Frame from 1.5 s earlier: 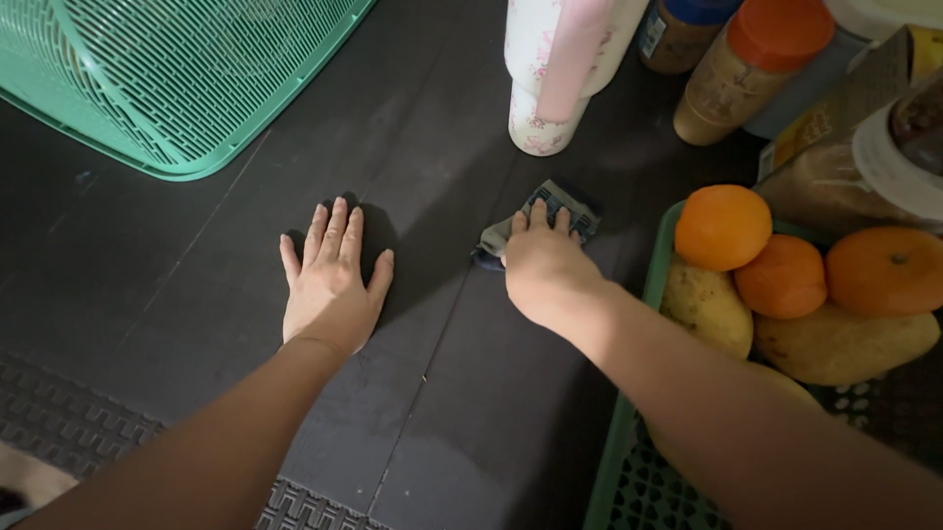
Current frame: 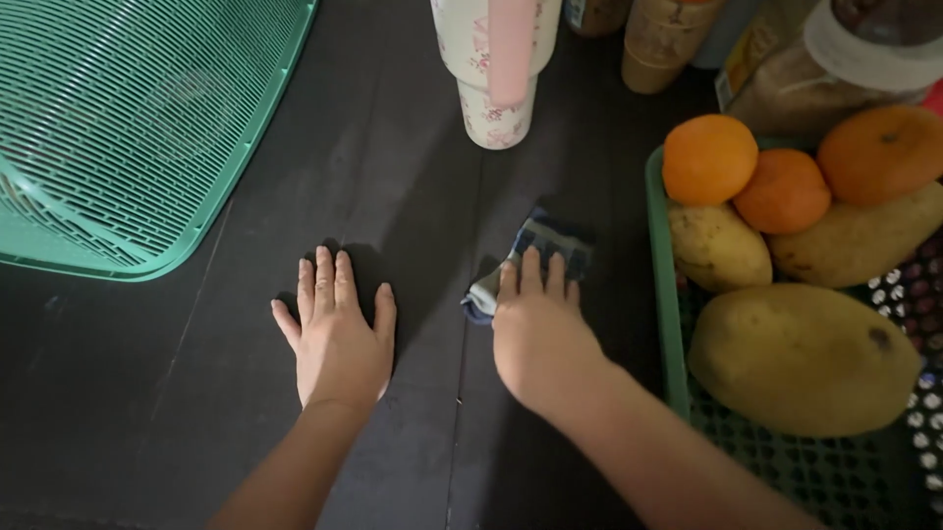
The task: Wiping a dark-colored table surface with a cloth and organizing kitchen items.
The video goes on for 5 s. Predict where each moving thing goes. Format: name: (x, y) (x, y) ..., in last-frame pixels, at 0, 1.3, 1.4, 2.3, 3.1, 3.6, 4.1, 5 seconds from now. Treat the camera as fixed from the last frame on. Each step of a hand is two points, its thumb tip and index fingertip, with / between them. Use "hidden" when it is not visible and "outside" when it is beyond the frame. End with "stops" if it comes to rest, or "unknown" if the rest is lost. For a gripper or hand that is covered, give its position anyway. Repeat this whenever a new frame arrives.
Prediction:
grey and blue cloth: (530, 268) (544, 366) (553, 389) (561, 387) (535, 353) (510, 364) (505, 391) (484, 327)
left hand: (383, 289)/(334, 254) (377, 291)/(328, 253) (377, 292)/(327, 254) (370, 310)/(326, 269) (357, 357)/(318, 293) (336, 359)/(298, 298) (272, 368)/(251, 290) (219, 339)/(210, 262)
right hand: (519, 322)/(518, 262) (513, 426)/(520, 362) (519, 454)/(523, 390) (531, 452)/(537, 391) (492, 407)/(507, 337) (461, 416)/(486, 350) (448, 434)/(478, 373) (434, 363)/(463, 311)

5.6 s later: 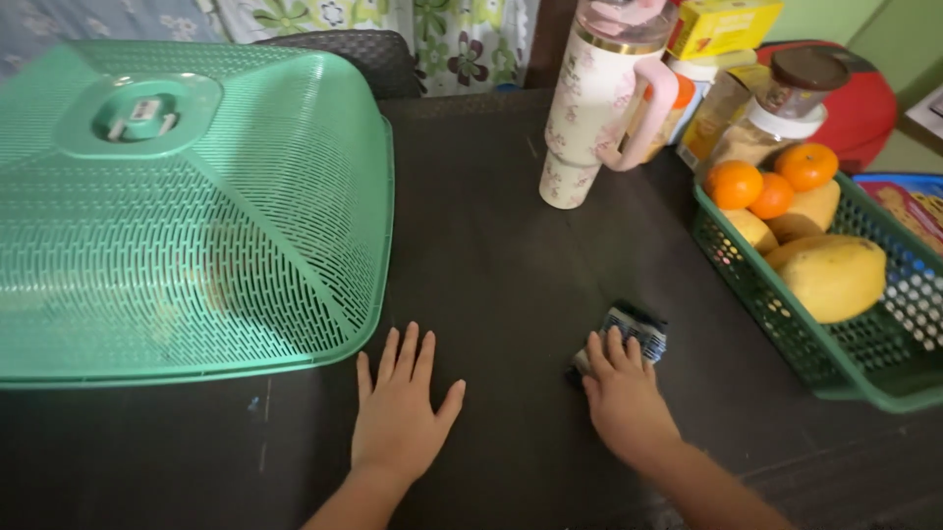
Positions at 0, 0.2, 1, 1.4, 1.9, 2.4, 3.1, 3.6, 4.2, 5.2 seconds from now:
grey and blue cloth: (622, 342) (580, 361) (550, 417) (544, 412) (531, 376) (458, 300) (478, 385) (464, 308) (495, 401) (497, 429)
left hand: (458, 385)/(425, 331) (439, 392)/(408, 337) (310, 421)/(325, 368) (310, 416)/(324, 370) (310, 411)/(326, 363) (309, 407)/(328, 363) (285, 409)/(301, 369) stops
right hand: (587, 381)/(594, 336) (535, 404)/(544, 357) (482, 444)/(499, 395) (470, 438)/(490, 392) (458, 402)/(475, 356) (399, 325)/(421, 279) (410, 425)/(421, 374) (403, 338)/(412, 302) (434, 444)/(440, 393) (430, 473)/(440, 415)

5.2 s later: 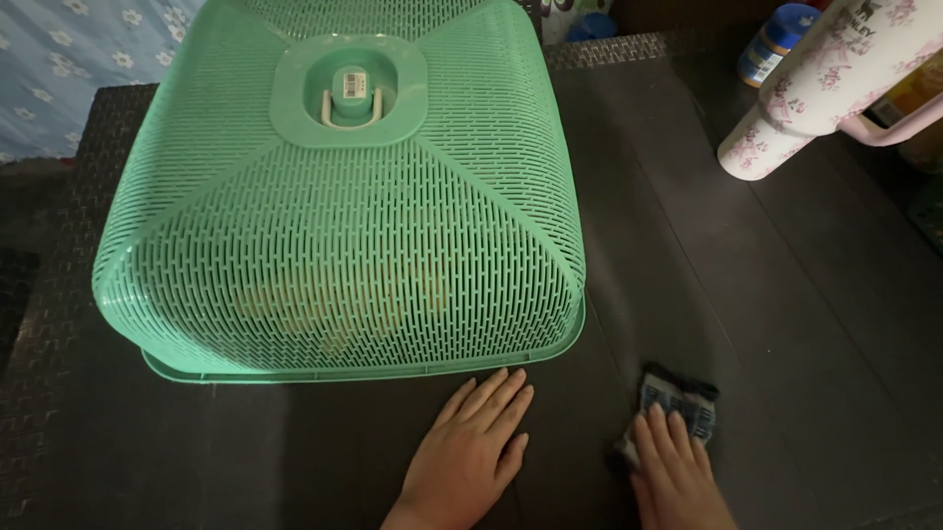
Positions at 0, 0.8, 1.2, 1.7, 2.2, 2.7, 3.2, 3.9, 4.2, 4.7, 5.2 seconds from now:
grey and blue cloth: (670, 415) (637, 379) (507, 403) (625, 340) (543, 399) (524, 419) stops
green mesh food cover: (346, 184) (346, 184) (346, 184) (346, 184) (346, 184) (332, 210) (344, 206) (318, 212) (299, 217) (267, 228) (247, 251)
left hand: (524, 439)/(526, 389) (483, 450)/(485, 400) (303, 424)/(287, 393) (324, 407)/(312, 388) (346, 408)/(334, 398) (171, 317)/(76, 296) (128, 274)/(83, 254) (121, 276)/(88, 252) (109, 277)/(87, 253) (97, 289)/(78, 260) (160, 383)/(82, 373)
right hand: (636, 473)/(638, 414) (587, 457)/(589, 405) (508, 509)/(481, 464) (582, 407)/(575, 369) (490, 488)/(479, 444) (504, 251)/(534, 191) (509, 196)/(557, 172) (505, 204)/(555, 180) (502, 208)/(555, 185) (523, 218)/(557, 202) (585, 292)/(592, 296)

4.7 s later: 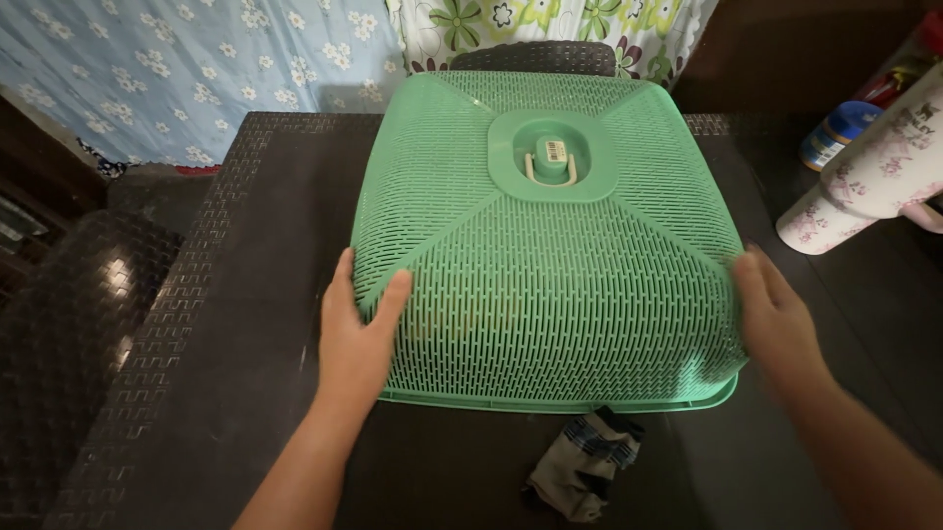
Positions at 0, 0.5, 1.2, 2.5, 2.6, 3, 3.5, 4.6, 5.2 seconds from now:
grey and blue cloth: (585, 464) (585, 464) (529, 470) (470, 469) (468, 464) (475, 450) (475, 464) (578, 459) (457, 448)
green mesh food cover: (548, 241) (554, 253) (573, 235) stops
left hand: (402, 274)/(348, 248) (419, 364)/(329, 348) (435, 379)/(340, 350) (377, 413)/(351, 360) (381, 409)/(355, 359) (380, 407)/(352, 357) (381, 406)/(355, 355) (389, 399)/(363, 353) (336, 401)/(339, 359)
right hand: (747, 261)/(749, 252) (796, 333)/(764, 340) outside/(506, 488) (501, 503)/(443, 483) (494, 516)/(442, 476) (485, 494)/(446, 455) outside/(450, 473) (578, 479)/(580, 476) (424, 511)/(410, 474)

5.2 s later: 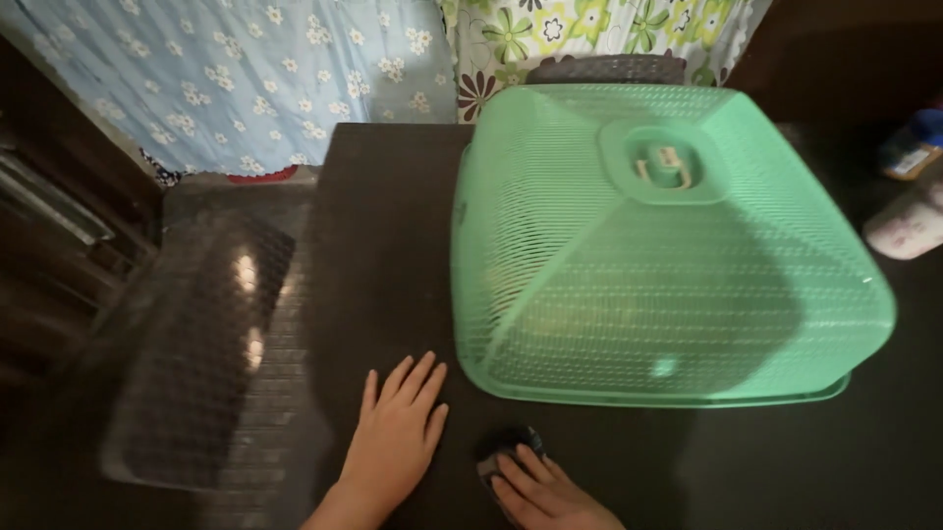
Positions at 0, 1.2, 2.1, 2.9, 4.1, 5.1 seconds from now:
grey and blue cloth: (510, 459) (381, 407) (375, 352) (343, 389) (360, 300) (360, 319)
left hand: (443, 409)/(441, 367) (332, 361)/(336, 334) (372, 370)/(364, 320) (345, 416)/(315, 367) (373, 317)/(342, 279) (369, 341)/(337, 296)
right hand: (517, 519)/(500, 483) (394, 444)/(369, 398) (486, 480)/(475, 439) (483, 482)/(478, 439) (457, 479)/(453, 414) (432, 420)/(429, 365)

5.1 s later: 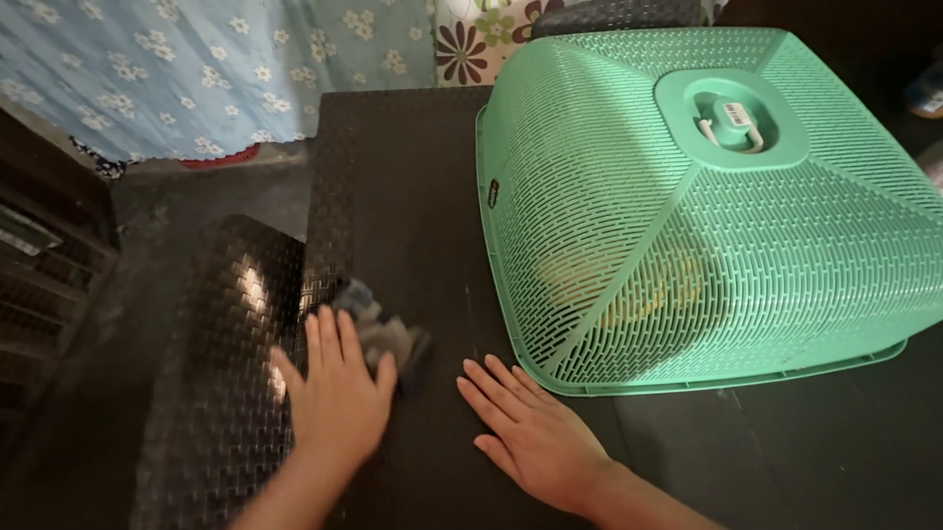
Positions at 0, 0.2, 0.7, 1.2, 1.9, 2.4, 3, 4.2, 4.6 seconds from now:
grey and blue cloth: (368, 331) (357, 284) (351, 325) (347, 314) (351, 309) (379, 407) (461, 302) (492, 359) (473, 238)
left hand: (384, 355)/(336, 308) (375, 304)/(327, 265) (379, 350)/(324, 310) (372, 339)/(319, 299) (367, 340)/(330, 297) (390, 451)/(350, 387) (454, 334)/(456, 287) (464, 380)/(492, 340) (465, 253)/(470, 222)
right hand: (477, 442)/(464, 379) (476, 439)/(461, 378) (475, 437)/(459, 375) (475, 435)/(461, 372) (476, 433)/(463, 373) (480, 440)/(464, 377) (482, 437)/(466, 378) (566, 460)/(546, 414) (564, 462)/(544, 417)

